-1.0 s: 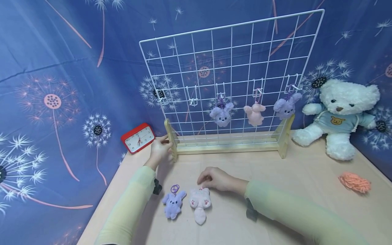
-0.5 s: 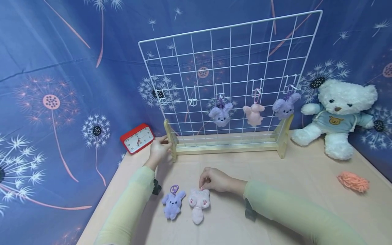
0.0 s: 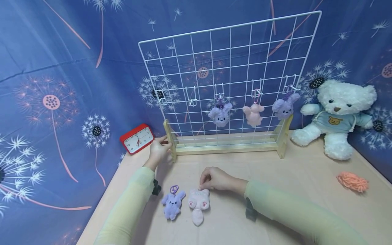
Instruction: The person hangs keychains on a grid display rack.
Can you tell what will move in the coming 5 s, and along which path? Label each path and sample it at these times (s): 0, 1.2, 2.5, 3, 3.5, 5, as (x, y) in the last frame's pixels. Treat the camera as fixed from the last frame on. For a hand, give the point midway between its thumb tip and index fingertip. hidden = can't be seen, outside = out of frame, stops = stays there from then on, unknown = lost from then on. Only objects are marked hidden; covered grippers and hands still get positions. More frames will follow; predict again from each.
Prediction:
white plush cat keychain: (199, 201) (200, 193) (198, 166) (193, 153) (190, 140) (190, 124)
right hand: (204, 189) (203, 176) (200, 148) (195, 136) (193, 121) (192, 105)

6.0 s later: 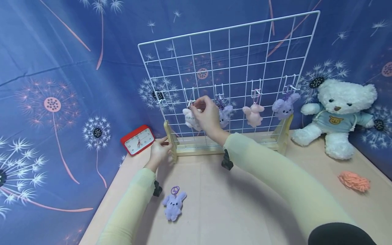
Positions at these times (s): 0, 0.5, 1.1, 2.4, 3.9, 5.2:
purple plush bunny keychain: (174, 206) (174, 206) (174, 206) (173, 205) (179, 175) (171, 140)
right hand: (196, 104) (191, 121) (175, 175) (177, 194) (177, 166) (171, 122)

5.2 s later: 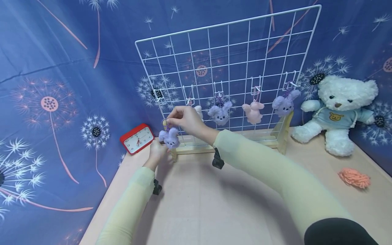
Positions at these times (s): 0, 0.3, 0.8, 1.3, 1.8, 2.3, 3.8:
purple plush bunny keychain: (170, 139) (166, 130) (163, 124) (160, 122) (164, 120) (167, 119) (166, 117)
right hand: (170, 121) (165, 113) (163, 108) (162, 104) (166, 103) (169, 102) (169, 100)

